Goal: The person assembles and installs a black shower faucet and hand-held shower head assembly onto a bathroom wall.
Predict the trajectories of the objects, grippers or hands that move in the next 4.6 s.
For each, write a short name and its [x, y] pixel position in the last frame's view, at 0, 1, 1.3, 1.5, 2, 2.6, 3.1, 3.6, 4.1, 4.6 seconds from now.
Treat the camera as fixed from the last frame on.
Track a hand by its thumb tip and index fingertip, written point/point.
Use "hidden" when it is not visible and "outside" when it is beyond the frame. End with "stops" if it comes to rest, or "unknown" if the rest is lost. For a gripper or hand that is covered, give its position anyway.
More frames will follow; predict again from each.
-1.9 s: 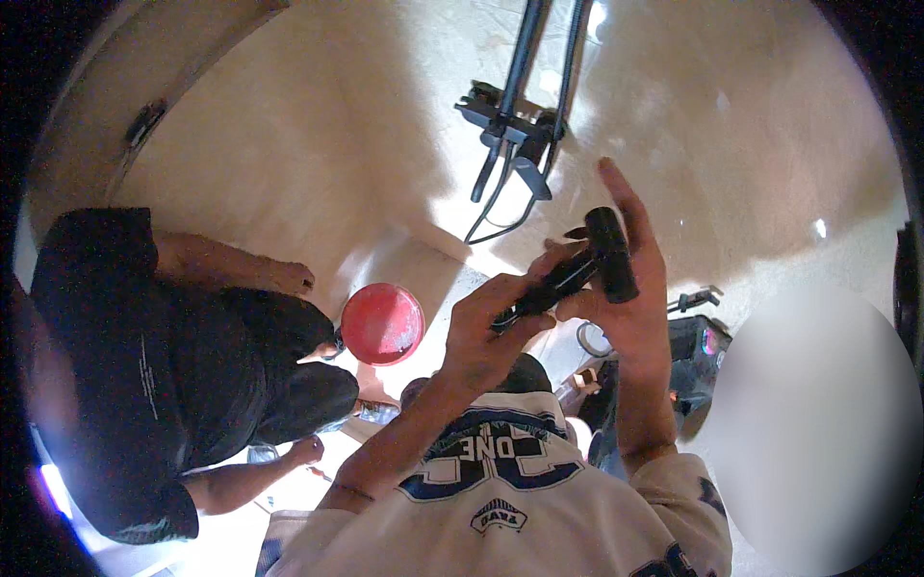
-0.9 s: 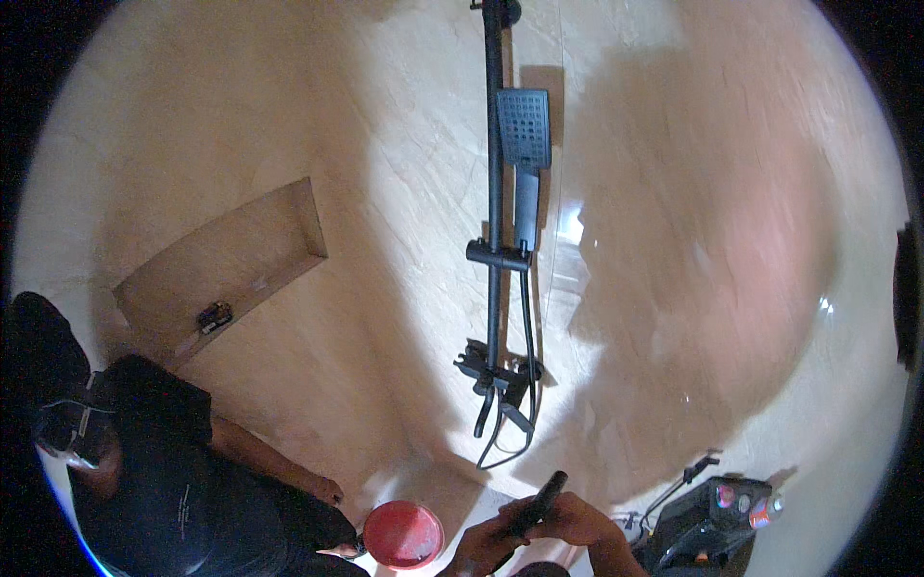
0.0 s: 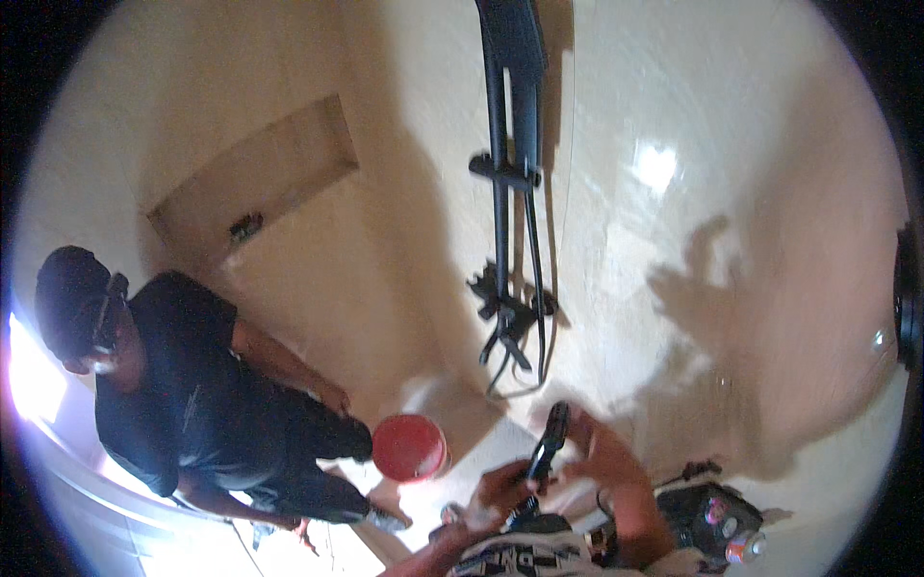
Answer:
black hand-held sprayer: [549, 444] [558, 424] [577, 420] [591, 410] [608, 539] [582, 452] [544, 431] [491, 454] [526, 470] [476, 408]
black coiled hose: hidden hidden hidden hidden [491, 575] [526, 495] [492, 488] [473, 509] [448, 533] [453, 489]
left hand: [528, 482]/[535, 472] [561, 474]/[548, 466] [586, 455]/[559, 461] [592, 443]/[567, 454] outside [587, 464]/[584, 460] [539, 441]/[539, 438] [500, 466]/[491, 465] [552, 486]/[540, 503] [499, 442]/[480, 449]
right hand: [548, 476]/[555, 395] [535, 386]/[570, 386] [562, 381]/[599, 373] [575, 363]/[618, 350] outside/[598, 524] [572, 433]/[590, 436] [547, 402]/[564, 410] [496, 429]/[506, 423] [477, 431]/[505, 436] [466, 388]/[473, 375]

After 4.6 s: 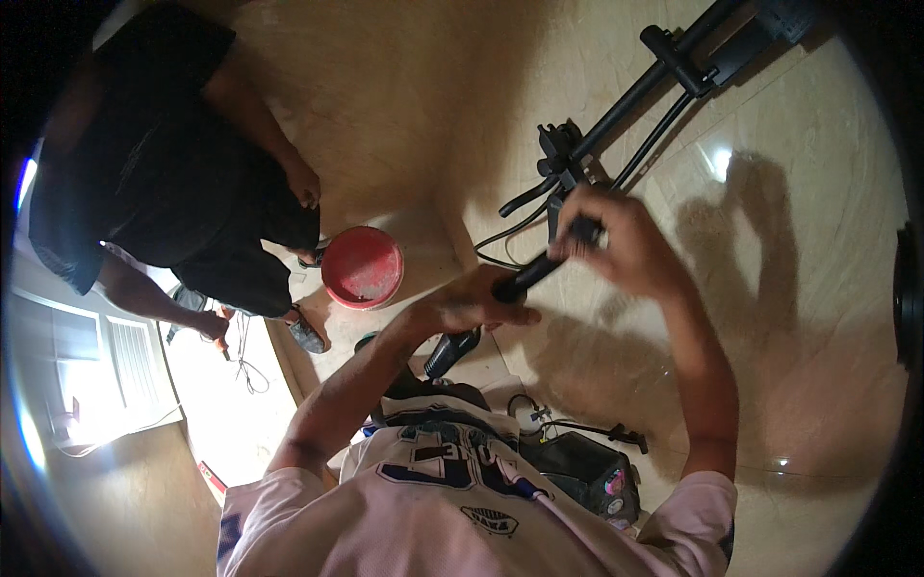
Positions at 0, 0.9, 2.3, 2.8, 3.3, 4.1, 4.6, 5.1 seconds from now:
black hand-held sprayer: [537, 268] [562, 106] stops
black coiled hose: [450, 351] [520, 168] [496, 185] [506, 176] [496, 168] [516, 159] stops
left hand: [535, 319]/[502, 315] [519, 183]/[511, 177] [469, 189]/[476, 200] [466, 215]/[469, 206] [480, 206]/[492, 198] [551, 173]/[555, 167] stops
right hand: [555, 241]/[571, 231] [570, 92]/[591, 87] [443, 243]/[443, 247] [469, 231]/[477, 230] [475, 220]/[502, 224] [418, 349]/[437, 339] [408, 359]/[421, 361] [423, 365]/[432, 367]

